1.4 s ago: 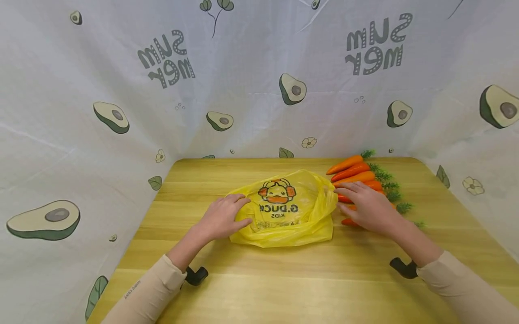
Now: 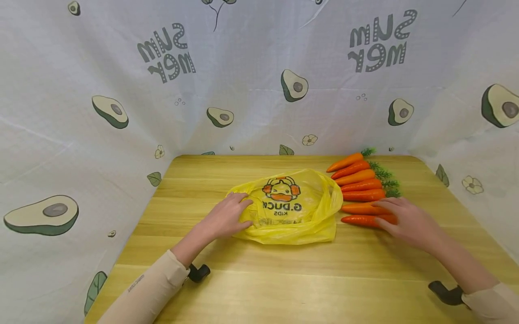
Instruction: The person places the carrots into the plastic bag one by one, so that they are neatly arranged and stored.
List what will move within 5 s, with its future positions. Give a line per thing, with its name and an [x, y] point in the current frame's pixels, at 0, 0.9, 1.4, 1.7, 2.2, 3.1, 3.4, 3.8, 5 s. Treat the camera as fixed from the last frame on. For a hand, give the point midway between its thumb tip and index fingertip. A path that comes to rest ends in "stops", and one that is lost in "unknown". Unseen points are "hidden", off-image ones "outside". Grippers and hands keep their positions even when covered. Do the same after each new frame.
dark orange carrot: [369, 221] [372, 222] [372, 222] [373, 223] [374, 222] [372, 213] [373, 200] [362, 192] [305, 180]
right hand: [384, 215] [389, 222] [388, 224] [389, 224] [390, 225] [389, 215] [388, 202] [376, 194] [315, 181]

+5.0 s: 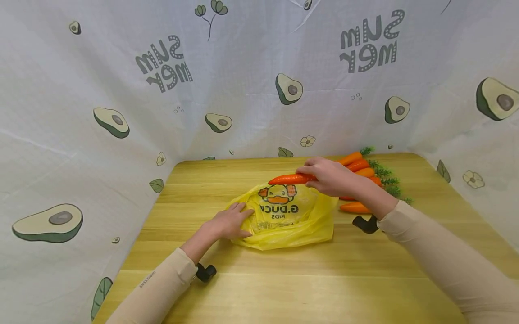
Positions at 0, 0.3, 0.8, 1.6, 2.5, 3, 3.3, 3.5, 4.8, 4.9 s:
dark orange carrot: [294, 179] [281, 185] [272, 193] stops
right hand: [311, 181] [299, 187] [289, 195] [295, 188] [296, 188] [294, 188] stops

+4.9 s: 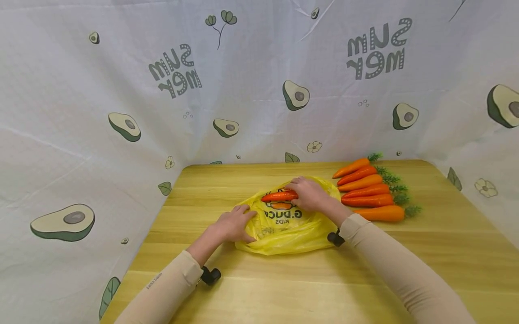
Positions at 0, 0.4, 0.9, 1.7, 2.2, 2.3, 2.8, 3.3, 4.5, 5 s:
right hand: [297, 196] [299, 196] [309, 196] [333, 200] [353, 203] [356, 204] [371, 202] [380, 206] [393, 212] [397, 213]

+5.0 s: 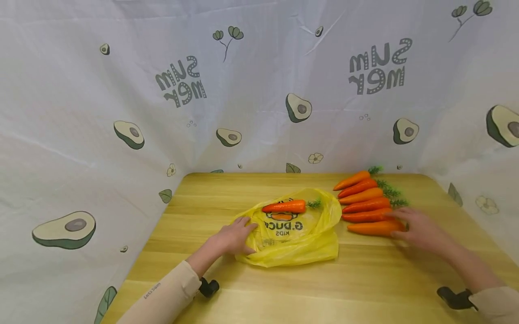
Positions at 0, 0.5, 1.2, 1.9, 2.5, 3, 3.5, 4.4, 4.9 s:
light orange carrot: [378, 228] [377, 228] [373, 229] [376, 234] [374, 235] [373, 232] [373, 231] [356, 211] [325, 207]
right hand: [398, 226] [400, 230] [398, 231] [399, 235] [400, 234] [402, 232] [403, 232] [382, 212] [347, 206]

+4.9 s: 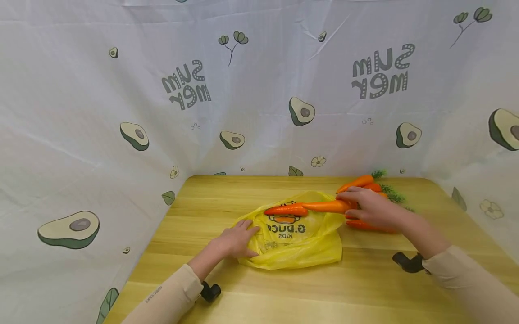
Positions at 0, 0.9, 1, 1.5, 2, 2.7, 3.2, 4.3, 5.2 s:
light orange carrot: [331, 206] [293, 209] [290, 209] [284, 212] [287, 218] stops
right hand: [350, 209] [312, 208] [310, 209] [305, 212] [305, 217] [305, 218] [305, 220] [312, 215] [357, 209]

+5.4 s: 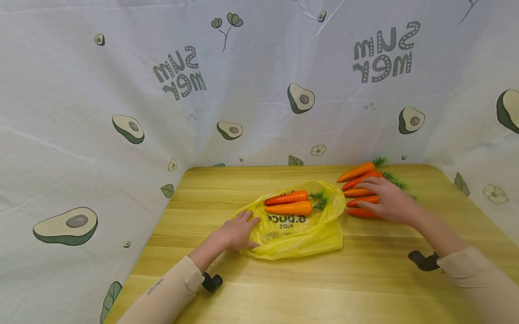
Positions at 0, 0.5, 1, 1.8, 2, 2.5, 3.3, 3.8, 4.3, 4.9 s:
dark orange carrot: [365, 212] [365, 212] [365, 212] [370, 217] [371, 218] [373, 220] [370, 220] [370, 218] [373, 213] [374, 203]
right hand: [368, 199] [382, 199] [388, 204] [393, 211] [394, 214] [395, 216] [392, 216] [392, 216] [396, 211] [398, 199]

